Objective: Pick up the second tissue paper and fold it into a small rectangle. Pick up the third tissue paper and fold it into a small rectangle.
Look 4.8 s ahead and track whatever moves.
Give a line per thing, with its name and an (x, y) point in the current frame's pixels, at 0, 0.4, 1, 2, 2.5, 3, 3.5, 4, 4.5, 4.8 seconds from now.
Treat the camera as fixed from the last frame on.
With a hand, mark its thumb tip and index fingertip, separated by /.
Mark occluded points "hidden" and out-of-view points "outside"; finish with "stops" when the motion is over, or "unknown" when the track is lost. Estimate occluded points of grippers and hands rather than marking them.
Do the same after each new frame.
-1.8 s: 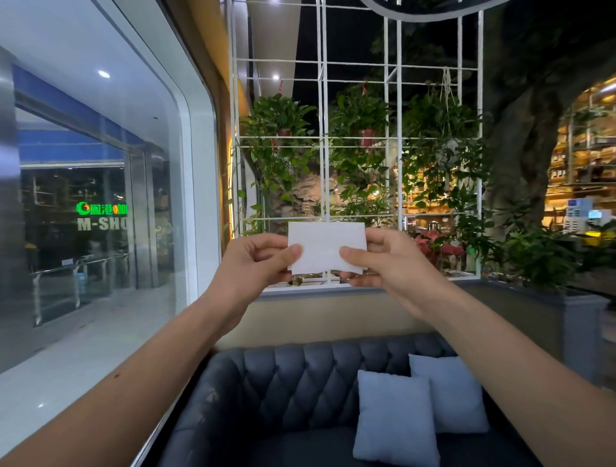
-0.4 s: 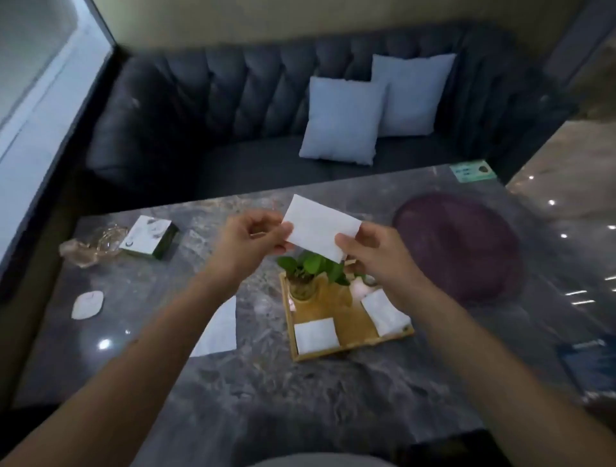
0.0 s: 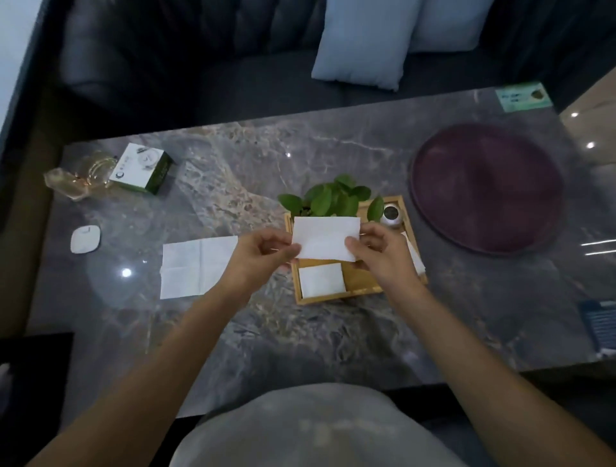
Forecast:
white tissue paper: (325, 238) (324, 267) (320, 277) (321, 278) (314, 275) stops
white tissue paper: (197, 267) (197, 267) (197, 267) (197, 267) (197, 267) (197, 267) (196, 265) (206, 268) (197, 267) (187, 248)
left hand: (296, 249)/(294, 247) (306, 282)/(298, 277) (304, 288)/(296, 284) (307, 289)/(307, 278) (267, 276)/(265, 274) (185, 276)/(179, 273) (174, 276)/(161, 272) (178, 279)/(170, 279) (161, 272)/(168, 272) (155, 254)/(163, 256)
right hand: (346, 241)/(349, 236) (340, 263)/(347, 257) (335, 274)/(340, 269) (332, 284)/(335, 269) (314, 276)/(313, 265) (243, 260)/(247, 243) (210, 246)/(216, 229) (208, 249)/(213, 235) (205, 248)/(211, 248) (203, 237)/(205, 232)

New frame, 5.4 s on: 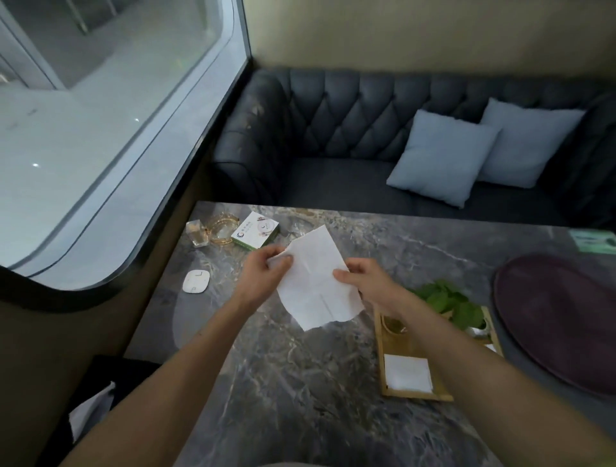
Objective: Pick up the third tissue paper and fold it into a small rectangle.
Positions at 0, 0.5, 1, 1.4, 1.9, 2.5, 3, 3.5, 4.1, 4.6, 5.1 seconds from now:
white tissue paper: (317, 278) (338, 204) outside outside hidden hidden hidden hidden hidden hidden hidden
left hand: (290, 256)/(293, 261) (304, 180)/(310, 172) outside outside unknown
right hand: (333, 270)/(330, 270) (359, 185)/(350, 177) outside outside unknown

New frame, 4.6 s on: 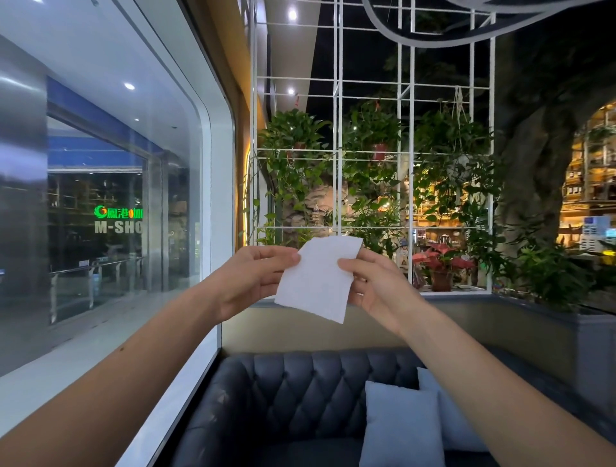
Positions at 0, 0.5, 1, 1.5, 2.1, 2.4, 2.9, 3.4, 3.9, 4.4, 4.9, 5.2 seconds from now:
white tissue paper: (319, 277) (315, 271) (310, 261) (324, 274) (327, 272) (323, 275) (320, 276) (318, 275) (314, 275) (314, 272) (320, 270) (320, 266)
left hand: (298, 259)/(303, 256) (296, 268)/(301, 259) (287, 270)/(295, 256) (289, 258)/(300, 252) (287, 255)/(305, 255) (298, 251)/(304, 254) (303, 254)/(308, 248) (303, 246)/(311, 253) (294, 248)/(301, 250) (292, 249)/(299, 250) (305, 270)/(312, 267) (302, 267)/(304, 270)
right hand: (337, 265)/(331, 254) (329, 262)/(326, 256) (332, 267)/(327, 256) (343, 260)/(339, 254) (350, 248)/(340, 250) (337, 242)/(329, 247) (324, 256)/(323, 253) (327, 248)/(324, 253) (340, 254)/(334, 255) (343, 253)/(338, 253) (347, 250)/(342, 249) (333, 269)/(332, 258)

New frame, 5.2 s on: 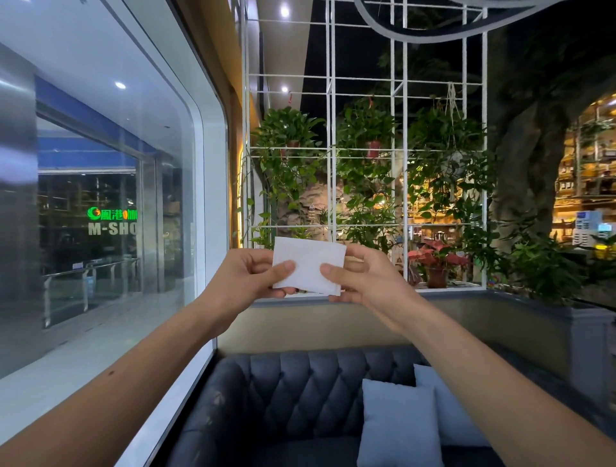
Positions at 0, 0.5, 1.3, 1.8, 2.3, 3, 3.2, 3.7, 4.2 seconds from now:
white tissue paper: (309, 266) (312, 265) (364, 378) outside outside outside outside outside outside
left hand: (289, 267)/(293, 270) (285, 269)/(288, 273) (337, 380)/(344, 382) outside outside outside outside outside outside
right hand: (322, 269)/(321, 257) (330, 271)/(327, 264) (385, 381)/(378, 373) outside outside outside outside outside outside

